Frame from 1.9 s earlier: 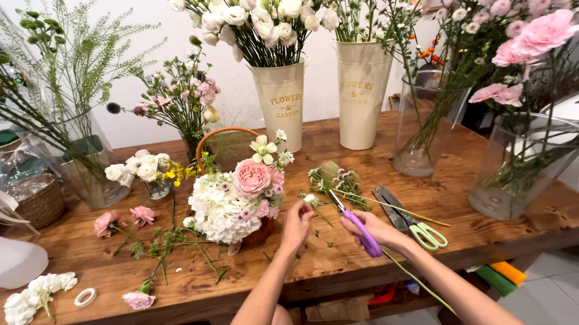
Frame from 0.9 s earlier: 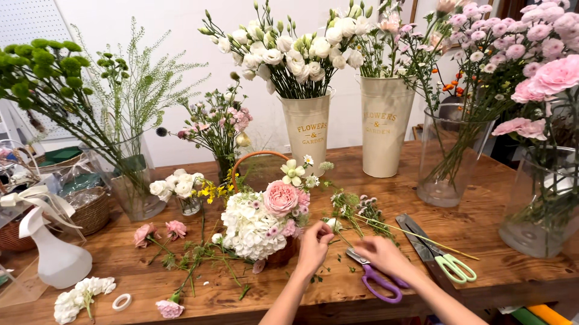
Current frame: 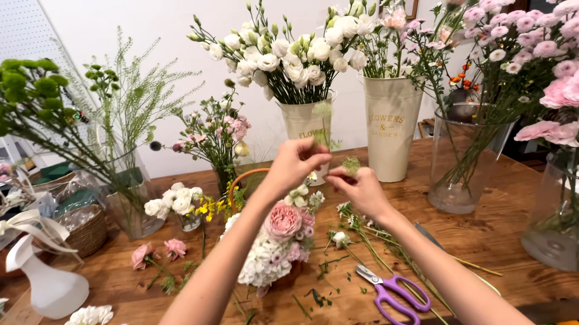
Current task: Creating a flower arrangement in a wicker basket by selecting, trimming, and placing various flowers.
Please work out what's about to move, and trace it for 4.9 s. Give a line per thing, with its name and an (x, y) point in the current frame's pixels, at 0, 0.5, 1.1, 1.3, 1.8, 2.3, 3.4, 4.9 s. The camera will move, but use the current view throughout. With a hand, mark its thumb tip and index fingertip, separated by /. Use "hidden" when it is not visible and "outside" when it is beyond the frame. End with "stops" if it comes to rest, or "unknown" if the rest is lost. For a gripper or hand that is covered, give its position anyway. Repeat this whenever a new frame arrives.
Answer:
green lace flower sprig: (327, 144) (291, 120) (307, 156) (308, 154) (305, 164) (311, 166) (316, 164) (309, 179)
left hand: (330, 162)/(329, 157) (291, 134)/(289, 134) (300, 174)/(302, 174) (302, 173)/(303, 172) (271, 189)/(276, 187) (296, 197)/(301, 195) (304, 190)/(306, 193) (282, 199)/(282, 194)
right hand: (328, 184)/(324, 181) (331, 173)/(327, 171) (305, 169)/(305, 162) (299, 163)/(301, 155) (302, 166)/(303, 164) (306, 172)/(308, 172) (315, 161)/(317, 162) (306, 172)/(304, 169)

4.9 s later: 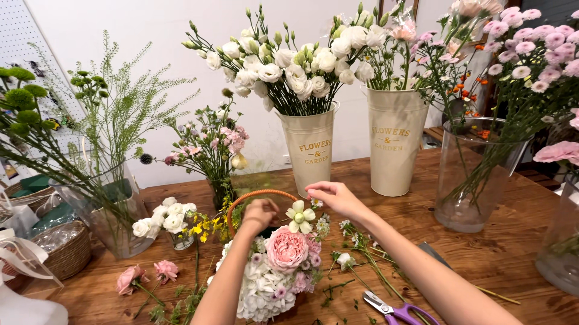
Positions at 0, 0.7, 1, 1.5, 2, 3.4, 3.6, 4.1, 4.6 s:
left hand: (280, 217)/(280, 211) (294, 224)/(295, 222) (294, 226)/(297, 224) (293, 221)/(294, 218) (291, 225)/(293, 221) (292, 213)/(291, 221) (286, 210)/(288, 219) (278, 214)/(276, 204) (272, 212)/(281, 214)
right hand: (308, 192)/(304, 188) (308, 189)/(305, 185) (311, 191)/(310, 185) (320, 194)/(317, 185) (384, 294)/(381, 288) outside/(395, 304) outside/(395, 308) stops

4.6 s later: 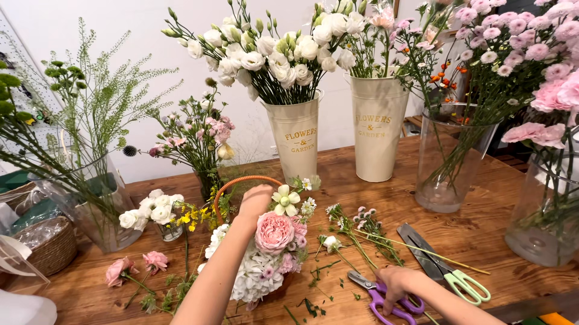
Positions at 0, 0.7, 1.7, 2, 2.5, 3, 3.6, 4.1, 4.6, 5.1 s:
green lace flower sprig: (300, 186) (282, 186) (283, 177) (283, 174) (286, 186) (240, 202) (308, 237) (381, 239) (354, 226) (350, 234)
left hand: (259, 199)/(268, 201) (262, 206)/(267, 205) (260, 208)/(267, 208) (263, 198)/(267, 203) (255, 199)/(257, 202) (205, 215)/(208, 223) (297, 269)/(295, 254) (328, 296)/(317, 283) (294, 300)/(272, 280) (281, 322)/(273, 315)
right hand: (387, 317)/(384, 286) (386, 318)/(383, 287) (385, 318)/(380, 283) (385, 318)/(382, 286) (378, 312)/(376, 280) (362, 292)/(364, 278) (279, 294)/(272, 287) (360, 281)/(352, 277) (360, 277)/(352, 275) (353, 280)/(347, 280)

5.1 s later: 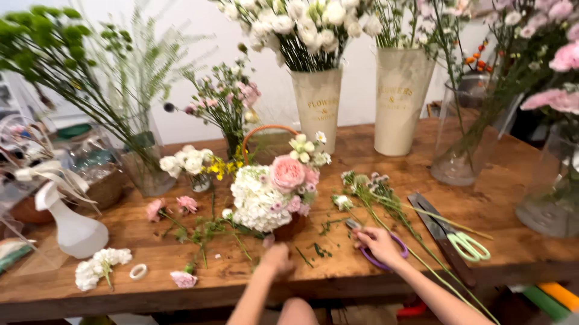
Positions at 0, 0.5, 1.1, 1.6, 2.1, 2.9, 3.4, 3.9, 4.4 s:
green lace flower sprig: (359, 194) (360, 199) (370, 192) (353, 190) (355, 192) (357, 195) (354, 194) (350, 200) (340, 200)
left hand: (291, 264)/(285, 259) (294, 268)/(285, 263) (293, 260)/(284, 254) (298, 265)/(280, 250) (298, 262)/(293, 259) (297, 262)/(294, 257) (296, 267)/(292, 259) (284, 273)/(285, 272) (297, 269)/(292, 258)
right hand: (357, 233)/(352, 234) (357, 239)/(350, 235) (360, 237)/(353, 233) (359, 236)/(353, 232) (367, 227)/(368, 222) (353, 233)/(386, 215) (363, 220)/(364, 215) (355, 226)/(359, 227) (351, 215)/(353, 221)

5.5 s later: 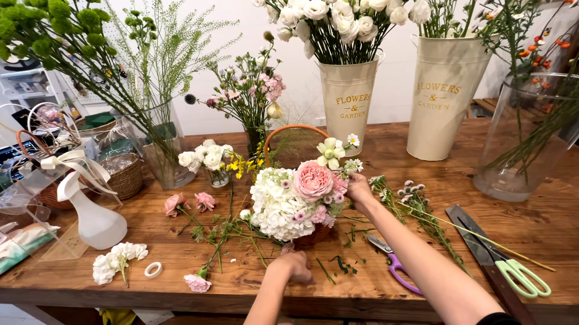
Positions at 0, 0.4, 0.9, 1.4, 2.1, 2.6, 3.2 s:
green lace flower sprig: (349, 169) (350, 168) (358, 160) (348, 168) stops
left hand: (315, 284)/(306, 265) (313, 282)/(304, 262) (314, 282)/(304, 263) (310, 280)/(304, 266) (303, 282)/(299, 278) (238, 228)/(236, 230) (218, 173)/(220, 175)
right hand: (346, 192)/(349, 173) (345, 187)/(347, 174) (345, 182)/(348, 172) (349, 184)/(345, 183) (396, 246)/(396, 249) (393, 244)/(394, 243) (362, 185)/(360, 187)

